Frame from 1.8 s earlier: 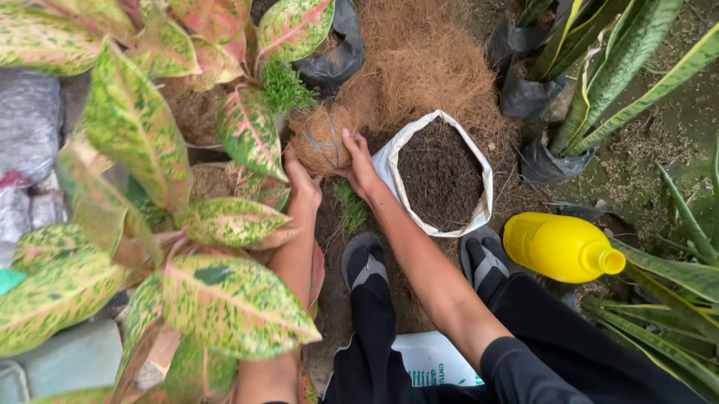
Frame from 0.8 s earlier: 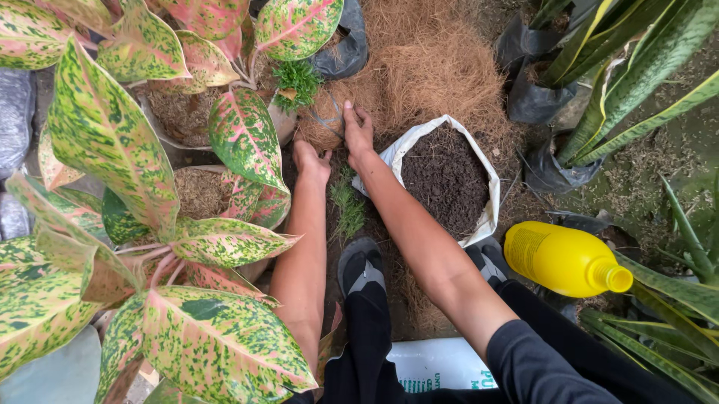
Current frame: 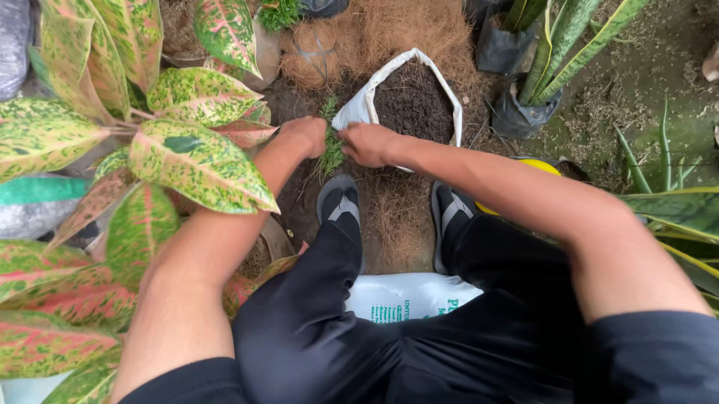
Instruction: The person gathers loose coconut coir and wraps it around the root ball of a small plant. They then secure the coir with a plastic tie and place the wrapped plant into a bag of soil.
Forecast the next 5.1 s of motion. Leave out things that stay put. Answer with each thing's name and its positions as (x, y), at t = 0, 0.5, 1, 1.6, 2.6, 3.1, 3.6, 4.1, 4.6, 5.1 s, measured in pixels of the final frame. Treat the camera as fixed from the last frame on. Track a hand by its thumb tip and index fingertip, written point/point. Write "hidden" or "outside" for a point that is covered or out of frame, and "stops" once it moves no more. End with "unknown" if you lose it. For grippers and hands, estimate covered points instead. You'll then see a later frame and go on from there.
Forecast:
small feathery green seedling: (330, 140) (330, 140) (324, 135) (337, 109) (462, 39) (461, 45) (461, 36) (459, 25) (461, 22) (462, 16)
left hand: (318, 147)/(315, 139) (305, 160)/(299, 150) (314, 153)/(310, 155) (330, 131)/(329, 129) (414, 65)/(397, 51) (402, 48)/(406, 48) (394, 77)/(387, 73) (396, 74)/(401, 68) (360, 43)/(365, 11) (408, 72)/(407, 58)
right hand: (344, 154)/(342, 144) (370, 178)/(364, 168) (368, 170)/(362, 160) (362, 165)/(361, 151) (437, 92)/(441, 94) (439, 94)/(444, 95) (440, 90)/(444, 90) (436, 87)/(441, 87) (440, 83)/(444, 83) (439, 79)/(443, 79)

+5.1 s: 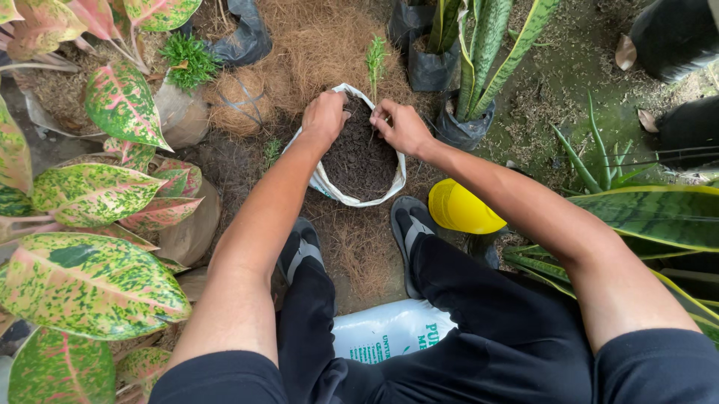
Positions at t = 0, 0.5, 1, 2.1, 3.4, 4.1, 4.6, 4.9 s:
small feathery green seedling: (375, 67) (375, 68) (377, 68) (379, 69) (380, 78) (379, 78) (380, 78) (380, 87)
left hand: (345, 116)/(342, 103) (332, 98)/(339, 89) (360, 106)/(349, 95) (331, 118)/(326, 114) (377, 201)/(373, 198) (367, 194)/(367, 180) (363, 213)/(364, 214) (333, 170)/(329, 173)

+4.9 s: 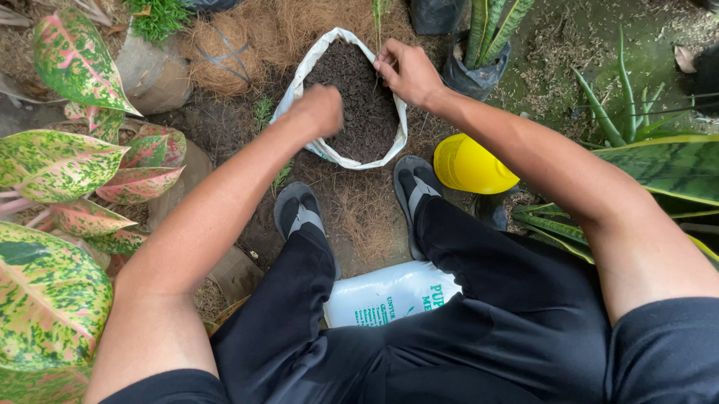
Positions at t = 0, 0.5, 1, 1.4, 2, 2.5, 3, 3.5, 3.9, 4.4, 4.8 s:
small feathery green seedling: (379, 16) (380, 7) (379, 10) (381, 10) (380, 10) (383, 6) (384, 1) (386, 4) stops
left hand: (330, 120)/(326, 124) (345, 125)/(345, 126) (336, 120)/(339, 115) (354, 157)/(355, 159) (325, 107)/(345, 69) (359, 107)/(356, 62) (342, 93)/(346, 46) (337, 62)/(331, 42) (334, 60)/(332, 56) (346, 72)/(339, 56) (336, 59)/(332, 58)

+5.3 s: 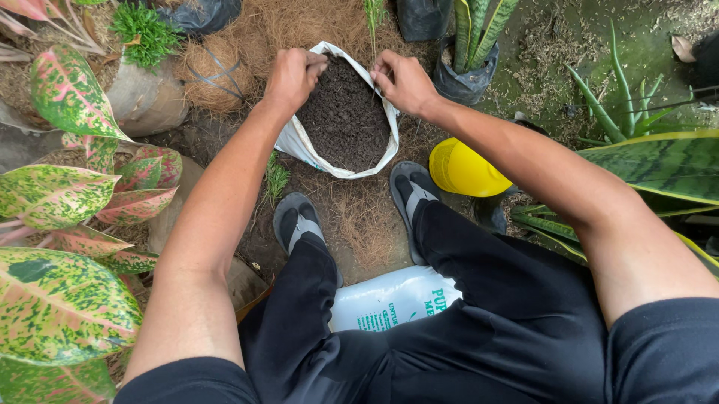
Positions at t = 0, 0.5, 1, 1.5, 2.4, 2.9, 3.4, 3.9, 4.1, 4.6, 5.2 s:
left hand: (317, 68)/(324, 63) (330, 106)/(332, 103) (371, 190)/(378, 188) (378, 121)/(360, 73) (321, 112)/(316, 70) (329, 79)/(306, 79) (323, 73)/(316, 87) (329, 85)/(323, 93) (338, 95)/(336, 101) (322, 93)/(334, 66) (354, 151)/(341, 108)

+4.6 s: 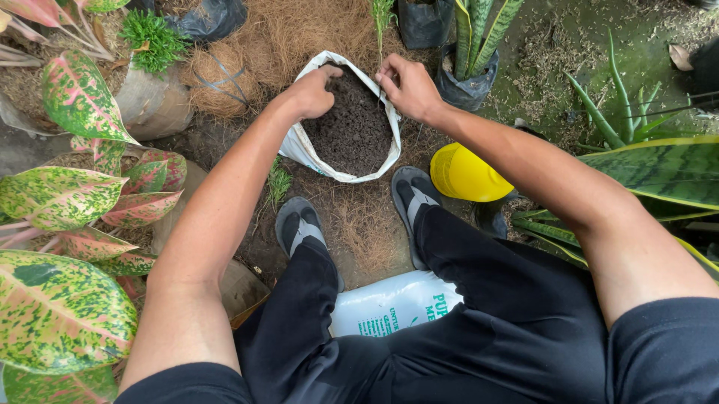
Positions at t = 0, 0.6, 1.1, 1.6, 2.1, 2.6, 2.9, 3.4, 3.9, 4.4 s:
left hand: (326, 98)/(337, 72) (357, 155)/(344, 113) (337, 105)/(337, 86) (362, 145)/(371, 112) (336, 100)/(336, 76) (329, 82)/(325, 76) (322, 78)/(318, 72) (335, 83)/(335, 77) (325, 72)/(325, 68) (372, 118)/(377, 113)

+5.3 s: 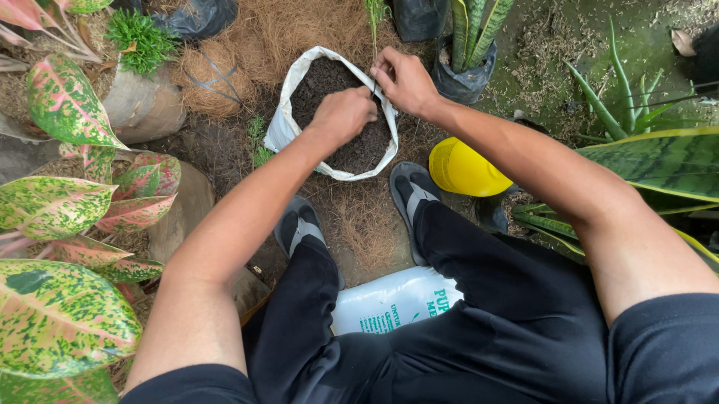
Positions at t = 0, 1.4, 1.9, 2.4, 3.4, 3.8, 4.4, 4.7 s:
small feathery green seedling: (374, 19) (380, 21) (378, 19) (378, 17) (370, 20) (355, 28) (331, 10) (292, 45)
left hand: (369, 120)/(371, 117) (367, 101)/(365, 98) (356, 205)/(365, 200) (341, 114)/(338, 92) (361, 119)/(340, 75) (368, 126)/(352, 108) (322, 66)/(353, 71) (343, 72)/(351, 75)
right hand: (374, 72)/(380, 71) (376, 57)/(383, 56) (375, 58)/(380, 56) (372, 63)/(378, 61) (368, 74)/(372, 73) (361, 81)/(365, 81) (338, 78)/(337, 64) (345, 96)/(354, 67)

